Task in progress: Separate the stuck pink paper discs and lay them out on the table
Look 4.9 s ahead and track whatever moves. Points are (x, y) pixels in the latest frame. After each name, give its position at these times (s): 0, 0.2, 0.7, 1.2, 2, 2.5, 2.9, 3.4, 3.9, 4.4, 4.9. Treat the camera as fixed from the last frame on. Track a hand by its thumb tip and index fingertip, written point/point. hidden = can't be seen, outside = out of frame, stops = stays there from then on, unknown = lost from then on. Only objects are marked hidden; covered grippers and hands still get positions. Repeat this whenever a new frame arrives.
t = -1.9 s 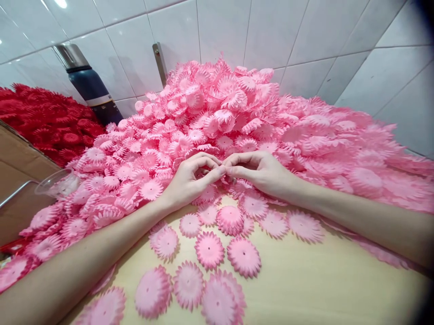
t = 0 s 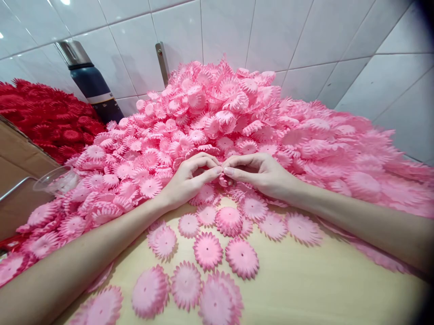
left hand: (223, 170)/(221, 180) (224, 172)/(222, 181) (223, 173)/(221, 182) (224, 174)/(222, 183) (224, 174)/(222, 183) (224, 174)/(222, 184) (226, 174)/(222, 186) (224, 177)/(222, 186) (222, 180)/(221, 188) (221, 176)/(221, 183) (223, 175)/(223, 183)
right hand: (224, 176)/(220, 177) (224, 177)/(220, 178) (223, 179)/(219, 178) (224, 179)/(220, 179) (225, 179)/(219, 180) (225, 179)/(220, 180) (225, 180)/(220, 182) (223, 183)/(219, 183) (222, 188)/(221, 187) (224, 180)/(223, 182) (225, 174)/(221, 176)

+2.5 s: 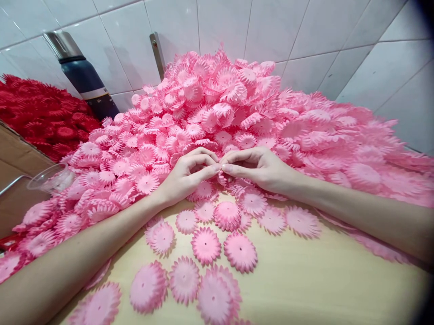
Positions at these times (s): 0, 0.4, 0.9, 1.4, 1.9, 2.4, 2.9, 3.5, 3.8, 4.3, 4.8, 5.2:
small pink paper disc stack: (221, 172) (222, 174) (221, 176) (220, 177) (221, 173) (222, 170) (221, 169) (219, 164) (220, 163) (218, 167) (218, 164) (220, 161)
left hand: (222, 169)/(220, 179) (225, 168)/(220, 180) (223, 171)/(220, 180) (220, 174)/(219, 183) (219, 170)/(219, 178) (221, 169)/(221, 177) (220, 170)/(224, 172) (217, 161)/(220, 165) (218, 162)/(217, 160) (221, 164)/(218, 158) (223, 167)/(218, 162) (224, 167)/(222, 155)
right hand: (223, 173)/(219, 174) (223, 174)/(219, 176) (222, 177)/(218, 178) (220, 182)/(219, 181) (222, 174)/(221, 176) (223, 168)/(219, 171) (224, 166)/(222, 169) (224, 166)/(218, 157) (222, 169)/(221, 160) (224, 165)/(220, 160) (221, 174)/(217, 161) (220, 179)/(216, 170)

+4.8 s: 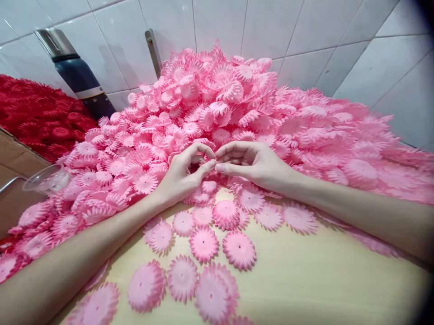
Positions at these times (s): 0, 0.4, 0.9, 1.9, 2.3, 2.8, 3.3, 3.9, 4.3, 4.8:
small pink paper disc stack: (214, 162) (216, 159) (219, 163) (221, 161) (224, 161) (225, 160) (221, 161) (218, 156) (216, 156) (214, 158)
left hand: (220, 165)/(214, 160) (221, 165)/(219, 153) (224, 175)/(223, 155) (223, 170)/(221, 155) (225, 171)/(219, 157) (224, 170)/(223, 156) (222, 169)/(220, 152) (222, 167)/(212, 157) (219, 158)/(205, 174) (225, 166)/(206, 180)
right hand: (218, 172)/(214, 159) (217, 177)/(213, 168) (215, 173)/(216, 172) (223, 160)/(227, 169) (227, 158)/(226, 167) (227, 153)/(230, 161) (218, 157)/(225, 161) (224, 144)/(229, 156) (222, 150)/(223, 162) (217, 175)/(213, 167)

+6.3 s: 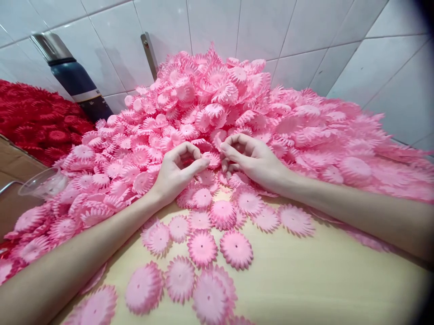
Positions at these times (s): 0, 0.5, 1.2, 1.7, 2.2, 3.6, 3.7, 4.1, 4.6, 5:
bright pink paper disc stack: (222, 214) (219, 206) (221, 203) (223, 201) (222, 193) (220, 161) (218, 160) (200, 160) (211, 157) (211, 161)
pink serrated paper disc: (236, 249) (236, 249) (226, 234) (226, 234) (220, 223) (220, 227) stops
left hand: (210, 161)/(200, 165) (207, 156)/(202, 153) (206, 148)/(205, 156) (207, 149)/(206, 157) (207, 149)/(206, 158) (216, 167)/(204, 154) (217, 168)/(205, 156) (202, 146)/(196, 146) (217, 166)/(210, 147) (216, 169)/(212, 147)
right hand: (219, 145)/(226, 152) (221, 222)/(210, 194) (221, 225)/(214, 203) (220, 217)/(216, 202) (218, 210)/(215, 196) (221, 154)/(218, 165) (217, 164)/(217, 164) (216, 189)/(219, 187) (214, 167)/(218, 170) (214, 165)/(215, 170)

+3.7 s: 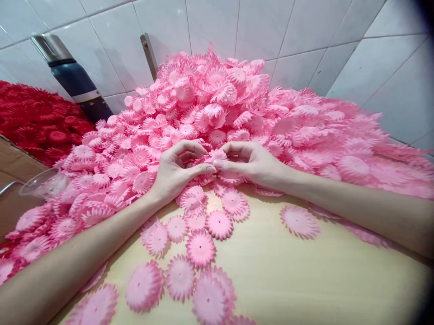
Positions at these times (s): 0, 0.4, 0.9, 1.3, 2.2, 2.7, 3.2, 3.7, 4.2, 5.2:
bright pink paper disc stack: (217, 159) (199, 159) (209, 156) (210, 160) (212, 160) (210, 156) stops
left hand: (215, 167)/(204, 156) (201, 145)/(195, 145) (215, 165)/(208, 147) (215, 168)/(211, 146) (218, 171)/(218, 147) (211, 155)/(208, 155) (212, 159)/(210, 164) (210, 157)/(210, 162) stops
right hand: (216, 163)/(216, 163) (215, 188)/(217, 186) (212, 166)/(217, 169) (213, 165)/(213, 169) (216, 156)/(220, 171) (215, 162)/(215, 170) (213, 166)/(215, 173) (214, 164)/(216, 173) (212, 164)/(212, 172) (213, 169)/(212, 171)

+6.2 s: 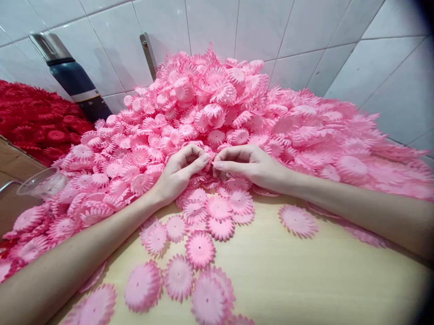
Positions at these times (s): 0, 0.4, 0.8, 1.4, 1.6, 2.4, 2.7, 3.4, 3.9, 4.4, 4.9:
bright pink paper disc stack: (210, 162) (208, 160) (207, 160) (209, 162) (211, 161) (218, 163) (215, 163) (229, 164) (218, 160) (226, 167) (218, 157)
left hand: (212, 158)/(207, 165) (203, 152)/(197, 157) (203, 154)/(199, 147) (216, 166)/(208, 160) (210, 160)/(204, 156) (221, 172)/(216, 169) (219, 168)/(214, 169) (190, 144)/(186, 150) (217, 174)/(219, 165) (201, 150)/(198, 150) (212, 165)/(208, 142)
right hand: (214, 168)/(215, 172) (221, 162)/(223, 169) (217, 164)/(217, 170) (212, 173)/(215, 165) (214, 166)/(218, 167) (217, 170)/(229, 158) (216, 167)/(227, 159) (223, 164)/(231, 157) (211, 172)/(218, 167) (216, 161)/(235, 166) (214, 161)/(217, 158)

